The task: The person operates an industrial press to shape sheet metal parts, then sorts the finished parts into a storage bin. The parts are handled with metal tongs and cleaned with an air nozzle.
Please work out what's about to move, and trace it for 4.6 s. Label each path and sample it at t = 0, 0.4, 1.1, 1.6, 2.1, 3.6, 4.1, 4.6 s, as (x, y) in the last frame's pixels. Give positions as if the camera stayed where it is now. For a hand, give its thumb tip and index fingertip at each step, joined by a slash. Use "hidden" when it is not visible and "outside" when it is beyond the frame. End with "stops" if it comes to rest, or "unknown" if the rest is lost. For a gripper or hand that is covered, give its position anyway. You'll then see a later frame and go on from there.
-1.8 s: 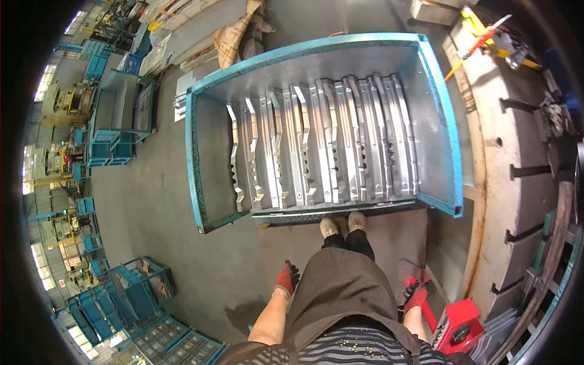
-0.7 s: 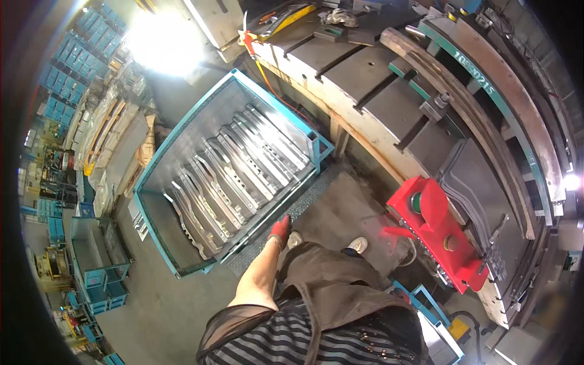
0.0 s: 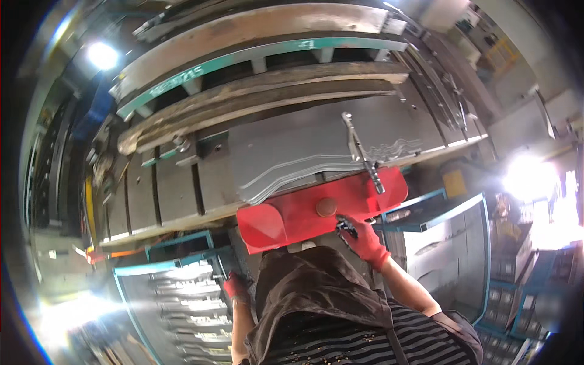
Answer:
metal tongs: (361, 151) (361, 151) (426, 152) (442, 155) (429, 189) (365, 67) outside outside
notched sheet metal part: (319, 141) (319, 141) (319, 141) (325, 135) (324, 137) (223, 39) outside outside
left hand: (232, 271)/(240, 275) (225, 251)/(233, 256) (202, 239)/(207, 238) (261, 220)/(254, 210) (297, 137)/(300, 135) (173, 72)/(181, 63) outside outside
right hand: (341, 234)/(341, 217) (369, 188)/(380, 160) (420, 171)/(424, 164) (436, 187)/(438, 174) (428, 225)/(429, 214) (368, 102)/(373, 90) (353, 5)/(357, 13) (356, 9)/(364, 10)

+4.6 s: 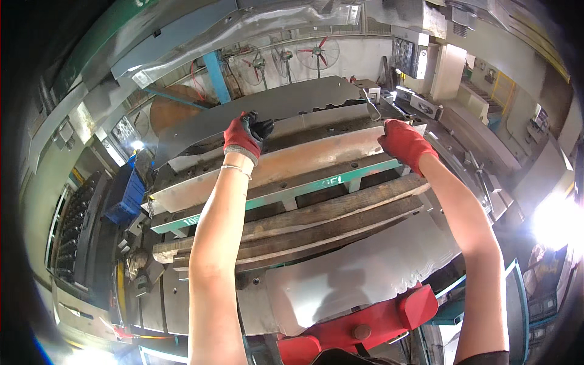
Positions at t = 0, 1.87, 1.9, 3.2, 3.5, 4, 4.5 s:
metal tongs: (374, 110) (426, 282) (430, 283) (430, 289) (436, 287) (458, 330) (464, 269)
notched sheet metal part: (260, 109) hidden hidden (271, 102) (271, 102) (268, 82) (204, 204)
left hand: (249, 111)/(253, 111) (278, 323)/(280, 320) (281, 322)/(283, 319) (258, 334)/(251, 336) (240, 201)/(249, 197) (242, 70)/(257, 65) (137, 211)/(153, 198)
right hand: (382, 136)/(389, 132) (419, 299)/(420, 302) (419, 299)/(420, 302) (426, 299)/(422, 301) (429, 300)/(426, 300) (447, 340)/(447, 340) (454, 292)/(455, 280)

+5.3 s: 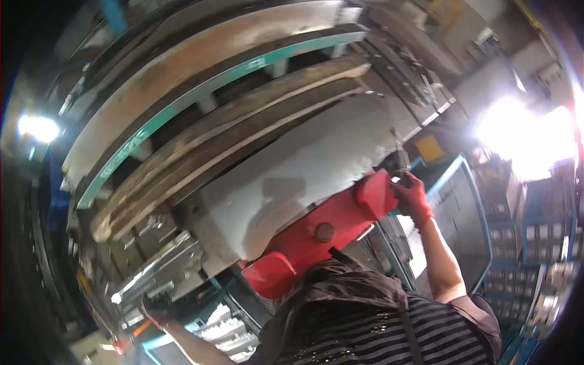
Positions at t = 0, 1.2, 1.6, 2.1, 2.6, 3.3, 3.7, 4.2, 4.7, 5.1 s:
metal tongs: (401, 157) (429, 187) (441, 173) outside outside (318, 2) (444, 89) (407, 182) (394, 174) hidden
notched sheet metal part: (157, 272) (148, 282) stops
notched sheet metal part: (301, 169) (317, 154) (299, 149) (167, 29) (172, 18) (153, 21) (164, 18) (172, 4) stops
left hand: (143, 293)/(148, 289) (242, 169)/(254, 165) (234, 223)/(236, 206) (113, 81)/(123, 67) (129, 43)/(137, 40) (115, 32)/(122, 29) (102, 53)/(109, 45) (205, 289)/(205, 285) (266, 278)/(258, 264) (257, 258)/(254, 251)
right hand: (394, 186)/(395, 177) (434, 225)/(433, 207) (447, 217)/(446, 199) (333, 18)/(331, 17) (324, 2)/(326, 6) (345, 38)/(344, 16) (435, 119)/(436, 99) (403, 191)/(406, 196) (388, 193)/(386, 198) (390, 196)/(390, 201)

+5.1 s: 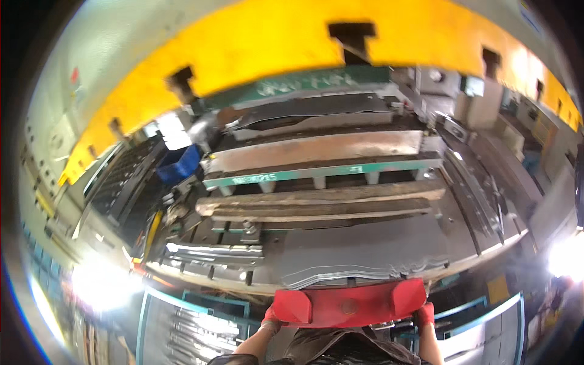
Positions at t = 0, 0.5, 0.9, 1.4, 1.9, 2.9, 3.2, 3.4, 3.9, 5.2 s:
metal tongs: hidden hidden hidden hidden hidden (417, 248) (422, 261) (438, 268) (443, 268) (384, 116)
notched sheet metal part: (310, 107) (310, 107) (310, 107) (296, 108) (292, 93) (210, 267) (208, 272) (210, 260) stops
notched sheet metal part: (365, 248) (365, 248) (365, 248) (365, 248) (365, 248) (365, 248) (365, 248) (365, 248) (367, 251) (294, 116)
left hand: (286, 308)/(288, 304) (285, 313)/(281, 303) (245, 246)/(243, 243) (291, 94)/(307, 97) (294, 86)/(300, 86) (187, 265)/(193, 263) (190, 277)/(191, 275) (198, 261)/(200, 269) (317, 255)/(337, 263) (273, 115)/(279, 112)
right hand: (415, 302)/(414, 307) (414, 299)/(413, 304) (413, 303)/(413, 302) (425, 292)/(425, 291) (445, 281)/(450, 277) (409, 261)/(409, 253) (413, 281)/(417, 274) (422, 289)/(426, 282) (429, 299)/(438, 288) (383, 133)/(385, 136)

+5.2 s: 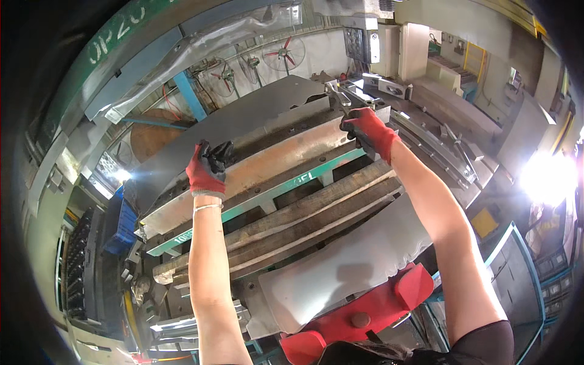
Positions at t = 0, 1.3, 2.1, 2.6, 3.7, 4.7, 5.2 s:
metal tongs: (339, 101) (404, 171) (427, 266) (427, 265) (429, 266) (433, 249) (435, 238)
notched sheet metal part: (224, 130) (235, 120) (230, 116) (230, 116) (230, 116) (233, 105) (193, 211)
left hand: (197, 143)/(203, 135) (195, 130)/(200, 127) (276, 352)/(270, 347) (287, 340)/(288, 333) (262, 338)/(257, 339) (228, 88)/(234, 87) (145, 251)/(152, 242)
right hand: (343, 123)/(346, 126) (406, 211)/(413, 188) (425, 284)/(424, 284) (421, 283)/(421, 286) (423, 283)/(421, 280) (443, 313)/(444, 319) (437, 268)/(440, 249)

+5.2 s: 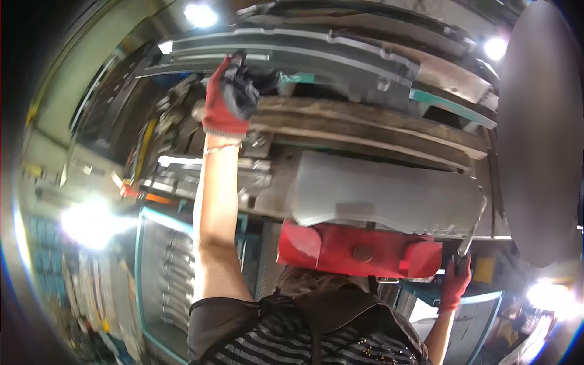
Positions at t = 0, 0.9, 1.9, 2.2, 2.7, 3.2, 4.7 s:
metal tongs: (468, 237) (398, 212) hidden hidden hidden hidden hidden
notched sheet metal part: (287, 62) (226, 168) (231, 159) (226, 161) (220, 235) (238, 296) (190, 328)
left hand: (226, 61)/(241, 56) (201, 172)/(207, 175) (215, 168)/(217, 173) (213, 174)/(214, 173) (205, 254)/(205, 252) (229, 306)/(231, 303) (213, 345)/(213, 349)
right hand: (451, 263)/(464, 250) (408, 231)/(416, 210) (256, 166)/(251, 148) (250, 168)/(249, 157) (245, 242)/(241, 230) (240, 301)/(241, 292) (256, 315)/(258, 307)

